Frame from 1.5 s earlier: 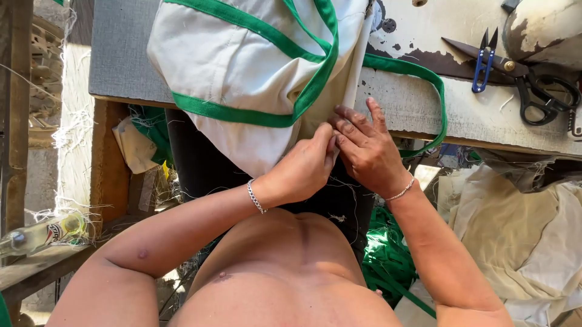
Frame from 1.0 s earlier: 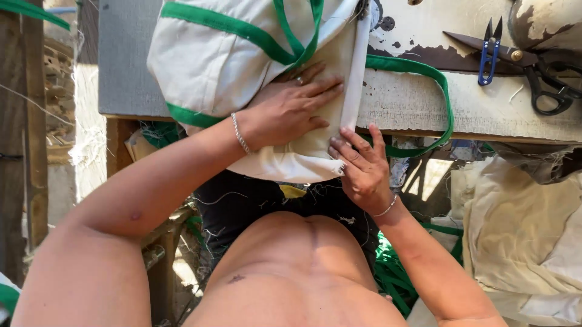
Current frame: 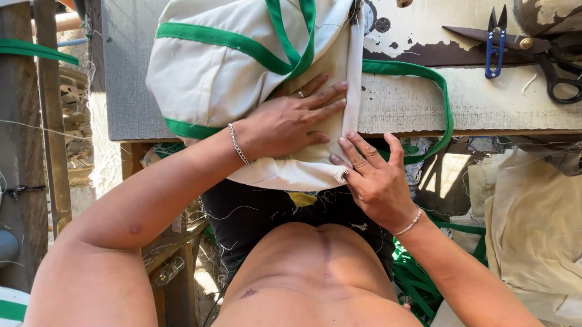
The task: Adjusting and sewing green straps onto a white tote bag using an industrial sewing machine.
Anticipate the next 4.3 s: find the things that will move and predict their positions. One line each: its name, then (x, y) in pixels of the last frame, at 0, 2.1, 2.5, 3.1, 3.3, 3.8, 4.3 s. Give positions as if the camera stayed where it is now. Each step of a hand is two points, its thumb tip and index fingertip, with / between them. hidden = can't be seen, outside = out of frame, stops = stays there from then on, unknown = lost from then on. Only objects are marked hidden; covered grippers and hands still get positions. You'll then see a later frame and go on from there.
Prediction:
white tote bag with green straps: (256, 84) hidden (242, 74) (293, 150) (263, 88) (260, 70) (255, 72)
green fabric zipper panel: hidden hidden hidden (274, 110) (334, 72) (327, 102) (343, 84)
left hand: (327, 139)/(351, 101) (188, 193)/(187, 195) (202, 259)/(202, 247) (235, 104)/(228, 46) (281, 103)/(288, 71) (332, 97)/(352, 63) (345, 110)/(353, 40)

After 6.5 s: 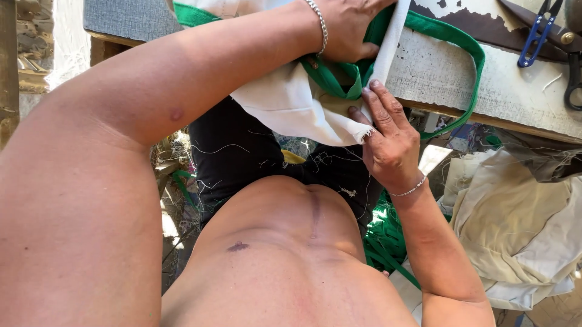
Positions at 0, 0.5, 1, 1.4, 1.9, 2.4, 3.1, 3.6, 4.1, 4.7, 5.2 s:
white tote bag with green straps: (282, 82) (278, 85) (274, 91) (268, 27) (266, 20) (281, 70) (275, 32) (276, 25) (270, 20) stops
green fabric zipper panel: hidden hidden (349, 78) (359, 63) (360, 61) (379, 33) (365, 36) (349, 91) (347, 83) (345, 75) (352, 71)
right hand: (366, 125)/(352, 108) (364, 123)/(352, 107) (364, 129)/(347, 110) (365, 124)/(350, 111) (370, 126)/(355, 112) (376, 127)/(369, 131) (364, 130)/(349, 119) (366, 129)/(350, 121) (366, 130)/(349, 119) (357, 131)/(341, 122) (358, 135)/(342, 122)

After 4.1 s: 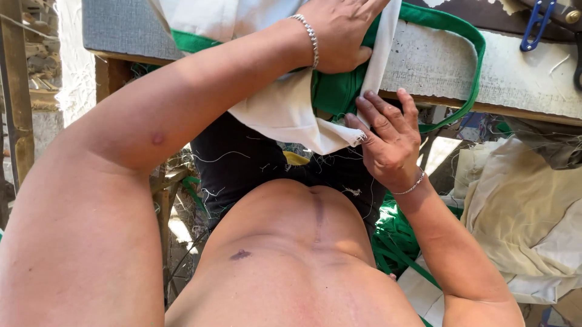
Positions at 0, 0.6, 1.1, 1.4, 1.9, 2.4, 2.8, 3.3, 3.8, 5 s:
white tote bag with green straps: (259, 23) (258, 18) (261, 18) (260, 18) (261, 10) (258, 15) (260, 15) (257, 20) (257, 20) (280, 2)
green fabric zipper panel: (344, 79) (342, 71) (348, 66) (348, 74) (347, 73) (348, 71) (348, 71) (348, 72) hidden (358, 32)
right hand: (364, 125)/(347, 116) (356, 126)/(339, 119) (358, 130)/(341, 119) (358, 129)/(343, 120) (370, 125)/(350, 113) (364, 126)/(347, 116) (366, 122)/(348, 112) (365, 126)/(348, 114) (360, 132)/(346, 121) (377, 125)/(359, 111)

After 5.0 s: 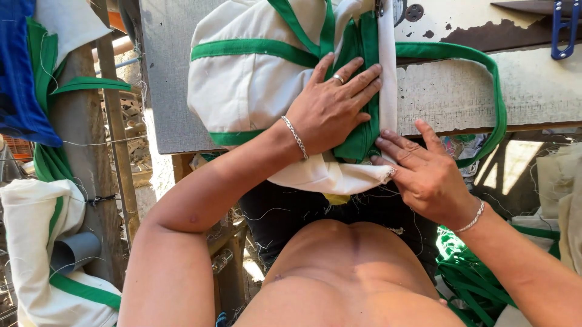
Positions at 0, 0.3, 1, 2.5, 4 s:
white tote bag with green straps: (282, 86) (280, 81) (279, 65) (281, 80) (285, 108)
green fabric zipper panel: (359, 86) (360, 81) (359, 53) (348, 75) (349, 96)
left hand: (369, 116)/(383, 80) (369, 114)/(384, 76) (363, 152)/(364, 130) (320, 180)/(324, 153) (348, 172)/(343, 181)
right hand: (394, 170)/(372, 160) (395, 166)/(374, 157) (378, 143)/(370, 134) (345, 179)/(350, 176) (361, 146)/(358, 145)

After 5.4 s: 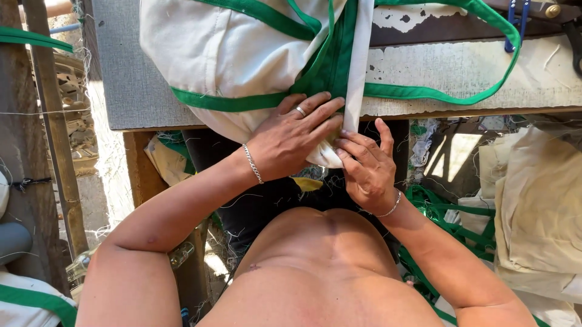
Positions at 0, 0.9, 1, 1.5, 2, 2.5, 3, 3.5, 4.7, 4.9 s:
white tote bag with green straps: (255, 59) (257, 61) (255, 60) (260, 61) (264, 72) (257, 73) (258, 69) (260, 61) (255, 56) (251, 58)
green fabric zipper panel: (335, 55) (339, 60) (340, 57) (341, 58) (343, 70) (340, 73) (343, 66) (344, 61) (346, 84) (346, 48)
left hand: (315, 165)/(345, 118) (328, 172)/(352, 114) (327, 172)/(351, 115) (326, 134)/(353, 118) (344, 146)/(341, 155) (344, 157)/(335, 162) (356, 170)/(350, 108) (340, 164)/(350, 110) (351, 80)/(357, 48) (348, 86)/(343, 18)
right hand: (338, 159)/(334, 154) (346, 162)/(342, 159) (347, 162)/(342, 158) (348, 155)/(345, 153) (353, 157)/(350, 152) (347, 154)/(342, 148) (360, 164)/(351, 157) (358, 161)/(348, 152) (363, 140)/(357, 144) (365, 142)/(355, 140)

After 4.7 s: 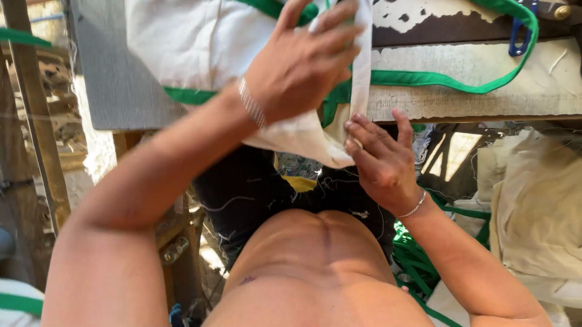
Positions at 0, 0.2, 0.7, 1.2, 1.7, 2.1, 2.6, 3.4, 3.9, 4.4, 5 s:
white tote bag with green straps: (241, 55) (238, 56) (242, 72) (243, 70) (240, 19) outside outside outside outside (293, 11) (240, 69)
green fabric zipper panel: (338, 86) (340, 47) (339, 54) (340, 52) (340, 11) outside outside outside outside outside hidden
left hand: (345, 82)/(351, 48) (341, 87)/(337, 13) (352, 88)/(345, 31) (353, 94)/(340, 28) (355, 61)/outside (353, 27)/outside (353, 86)/(357, 43) (352, 46)/(349, 9) unknown
right hand: (355, 147)/(349, 150) (357, 148)/(347, 146) (362, 149)/(348, 149) (363, 147)/(347, 147) (363, 115)/(353, 114) (364, 79)/(355, 77) (366, 81)/(351, 77) (360, 45)/(349, 41) (359, 28)/(350, 28) (350, 29)/(346, 30) (348, 58)/(335, 45)

